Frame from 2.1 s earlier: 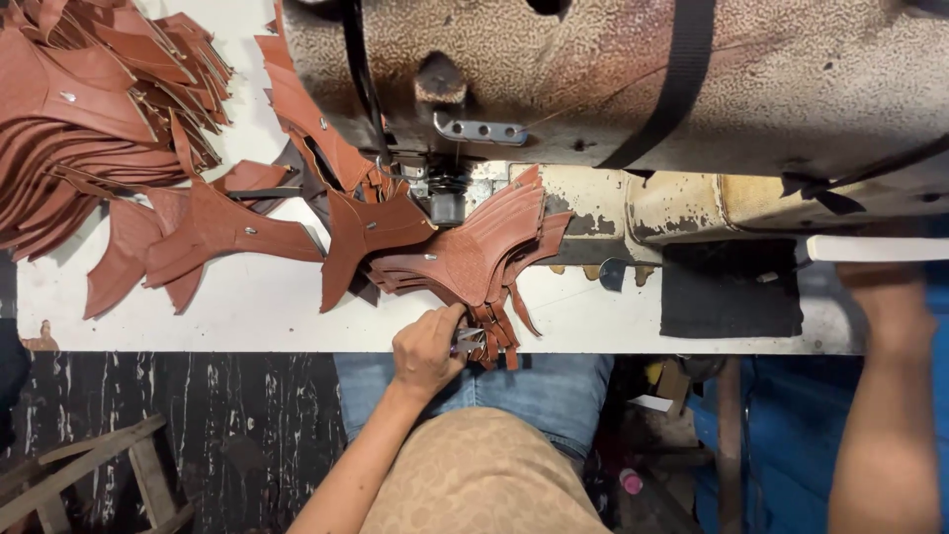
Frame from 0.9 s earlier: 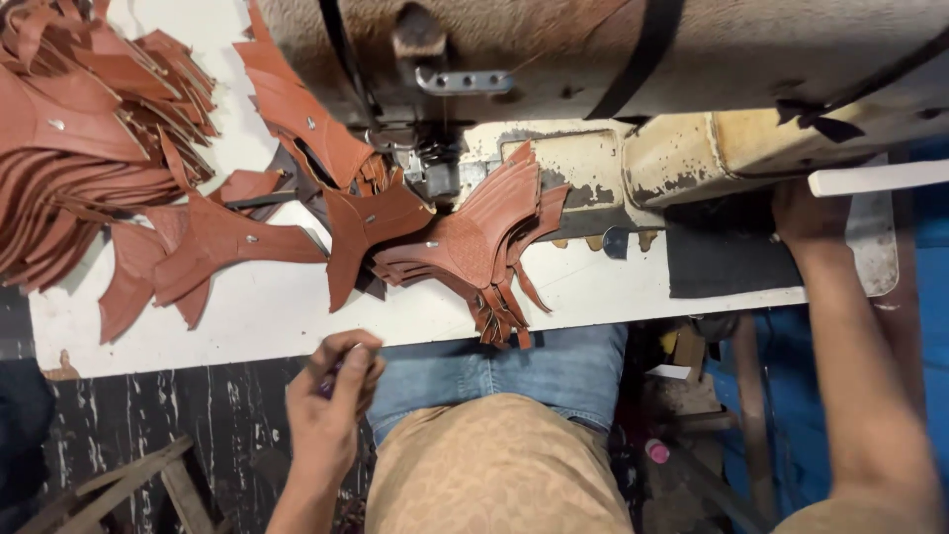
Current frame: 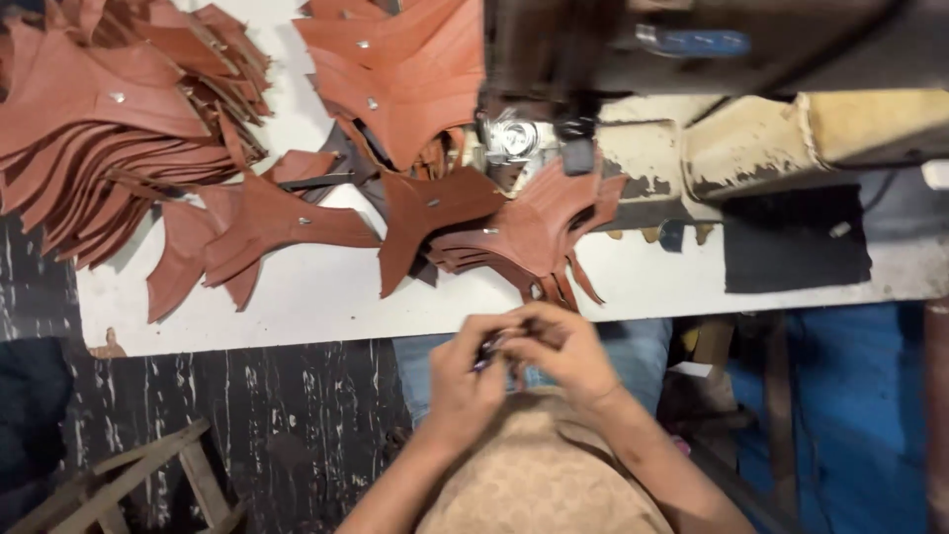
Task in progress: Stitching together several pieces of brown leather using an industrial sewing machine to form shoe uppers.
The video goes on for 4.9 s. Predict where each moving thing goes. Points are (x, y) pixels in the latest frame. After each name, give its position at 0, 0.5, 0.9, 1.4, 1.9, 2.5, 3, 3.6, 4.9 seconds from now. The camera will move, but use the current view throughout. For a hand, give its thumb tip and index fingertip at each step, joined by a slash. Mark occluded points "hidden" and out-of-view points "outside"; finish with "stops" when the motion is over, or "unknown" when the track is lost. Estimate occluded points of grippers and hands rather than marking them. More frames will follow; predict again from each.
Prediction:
purple thread snips: (486, 353) (463, 301) (464, 295) (428, 297) (463, 310) (341, 302) (531, 326) (528, 318) (481, 257)
small metal bobbin: hidden (502, 281) (515, 275) (456, 275) (481, 292) hidden hidden hidden (512, 231)
left hand: (503, 340)/(510, 321) (489, 289)/(483, 247) (504, 291)/(507, 263) (458, 287)/(455, 263) (471, 310)/(468, 269) (381, 283)/(380, 263) (526, 309)/(529, 286) (514, 302)/(522, 279) (522, 257)/(514, 225)
right hand: (525, 339)/(513, 320) (531, 271)/(514, 262) (536, 282)/(518, 267) (712, 243)/(697, 225) (499, 316)/(479, 267) (794, 274)/(794, 296) (620, 329)/(599, 291) (574, 354)/(586, 276) (605, 280)/(588, 270)

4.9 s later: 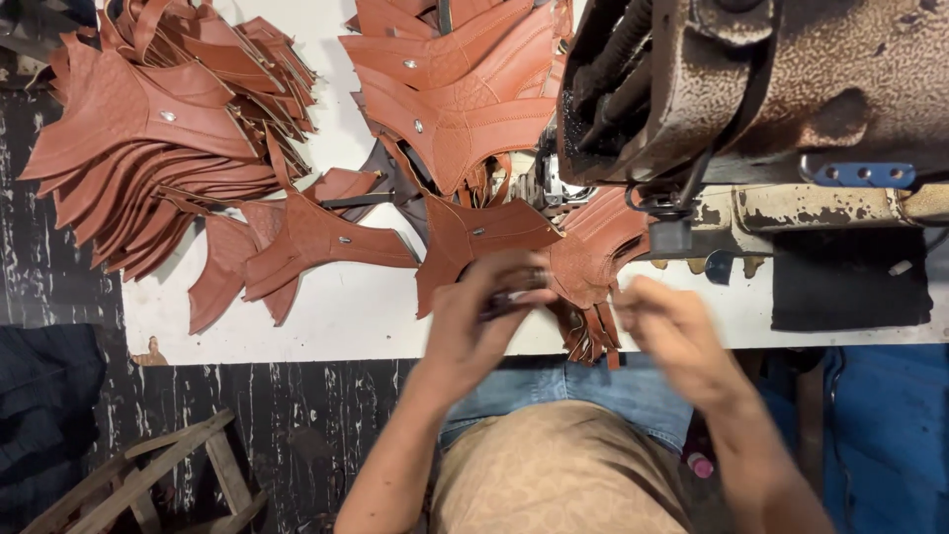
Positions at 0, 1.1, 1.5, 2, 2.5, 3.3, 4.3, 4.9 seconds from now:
purple thread snips: (504, 304) (499, 257) (502, 326) (557, 346) (550, 353) (613, 342) (659, 380) (662, 391)
small metal bobbin: (540, 277) (594, 238) hidden hidden hidden hidden hidden (644, 234)
left hand: (550, 306)/(542, 270) (550, 275)/(566, 231) (532, 305)/(543, 273) (572, 340)/(601, 308) (573, 348)/(596, 320) (653, 343)/(670, 336) (634, 366)/(685, 336) (628, 376)/(682, 345)
right hand: (633, 322)/(615, 308) (599, 256)/(594, 246) (667, 209)/(662, 190) (655, 193)/(662, 169) (737, 230)/(733, 227) (869, 470)/(846, 487) (633, 183)/(623, 175) (687, 217)/(649, 233)

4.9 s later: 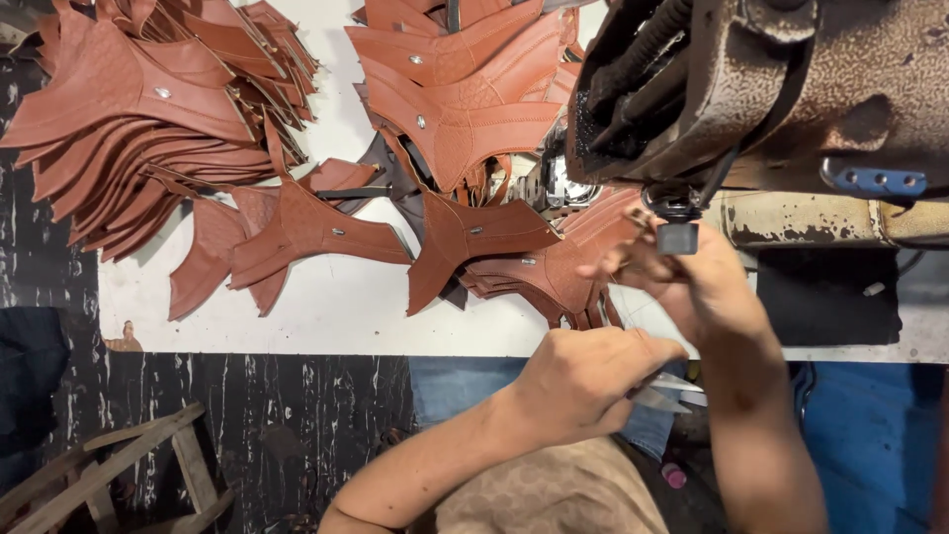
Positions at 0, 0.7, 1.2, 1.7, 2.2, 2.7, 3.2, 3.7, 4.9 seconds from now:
purple thread snips: (655, 392) (547, 302) (531, 282) (538, 246) hidden hidden hidden (730, 241) hidden
small metal bobbin: (641, 237) (625, 276) (597, 254) hidden hidden hidden hidden hidden hidden
left hand: (622, 376)/(676, 346) (606, 304)/(603, 254) (583, 271)/(584, 257) (569, 218)/(567, 205) (525, 261)/(528, 253) (583, 266)/(583, 267) (705, 283)/(701, 250) (718, 249)/(727, 216) unknown
right hand: (683, 222)/(646, 237) (627, 293)/(638, 253) (603, 271)/(603, 238) (598, 186)/(586, 202) (590, 241)/(572, 243) (585, 358)/(596, 382) (732, 426)/(730, 442) (734, 484)/(737, 482) (672, 229)/(684, 190)

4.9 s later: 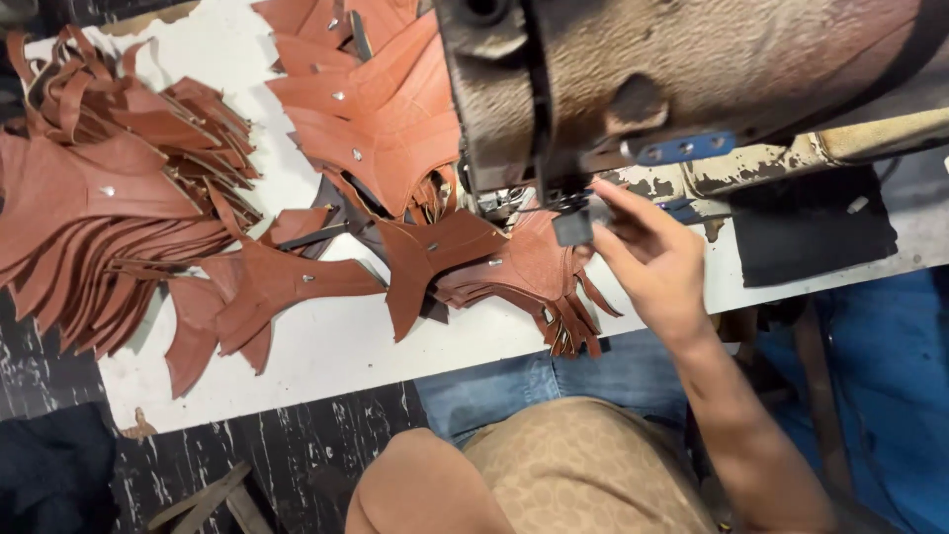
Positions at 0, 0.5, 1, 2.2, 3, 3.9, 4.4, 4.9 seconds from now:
brown leather shoe upper: (421, 252) (421, 252) (421, 252) (437, 327) (474, 240) (457, 232) (457, 261) (462, 232)
right hand: (598, 230)/(600, 189) (564, 208)/(552, 195) (523, 220)/(515, 225) (524, 316)/(511, 308) (505, 253)/(510, 237) (538, 228)/(534, 200) (523, 254)/(516, 232) (497, 267)/(498, 229)

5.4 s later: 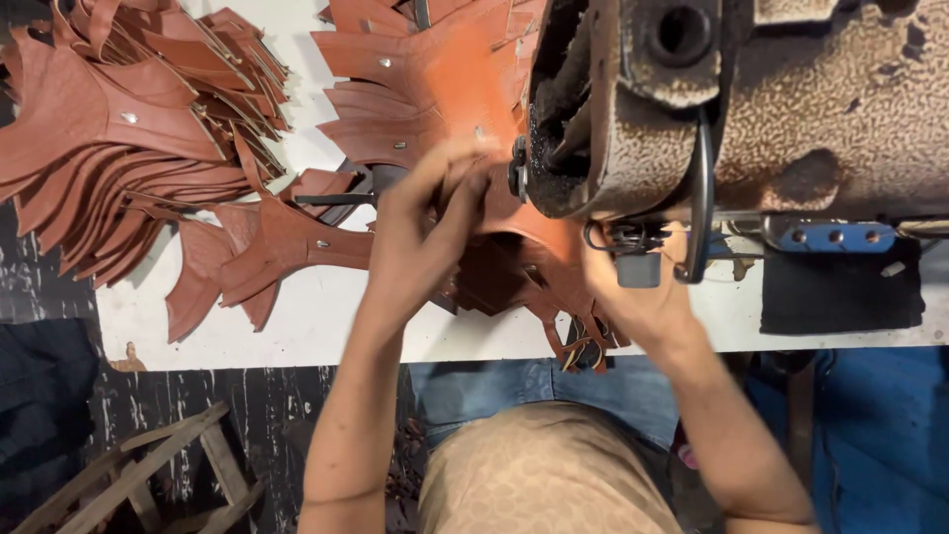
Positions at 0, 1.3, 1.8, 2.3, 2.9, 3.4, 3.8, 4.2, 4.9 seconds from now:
brown leather shoe upper: (501, 185) (513, 147) (515, 132) (448, 173) (394, 247) stops
brown leather shoe upper: (563, 272) (563, 272) (563, 272) (563, 272) (565, 301) (487, 227) (481, 191) (480, 183) (477, 162)
left hand: (460, 163)/(461, 134) (507, 182)/(519, 166) (496, 171)/(510, 155) (318, 104)/(320, 85) (555, 315)/(538, 287) (469, 224)/(426, 181) (480, 174)/(503, 148) (477, 174)/(508, 149) (482, 147)/(501, 130)
right hand: (614, 224)/(614, 212) (829, 280)/(814, 264) unknown

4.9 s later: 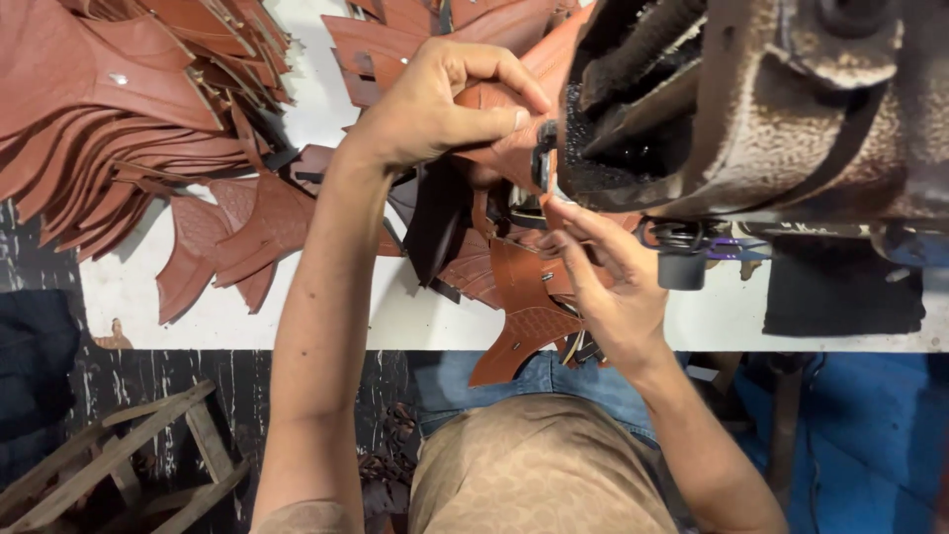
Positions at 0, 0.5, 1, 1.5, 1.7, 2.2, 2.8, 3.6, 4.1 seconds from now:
brown leather shoe upper: (512, 141) (463, 151) (488, 186) (524, 257) (531, 250) (524, 199) (525, 202) (547, 170) (522, 171)
left hand: (517, 124)/(538, 106) (483, 173)/(511, 160) (501, 218)/(529, 192) (489, 228)/(482, 180) (508, 216)/(513, 159) (504, 171)/(523, 154) (519, 219)/(526, 177) (512, 161)/(515, 128) (507, 192)/(523, 165)
right hand: (557, 241)/(553, 198) (588, 228)/(547, 186) (615, 235)/(574, 181) (563, 277)/(565, 230) (557, 278)/(569, 218) (577, 239)/(607, 177) (566, 240)/(585, 211) (575, 229)/(584, 185) (622, 222)/(630, 218)

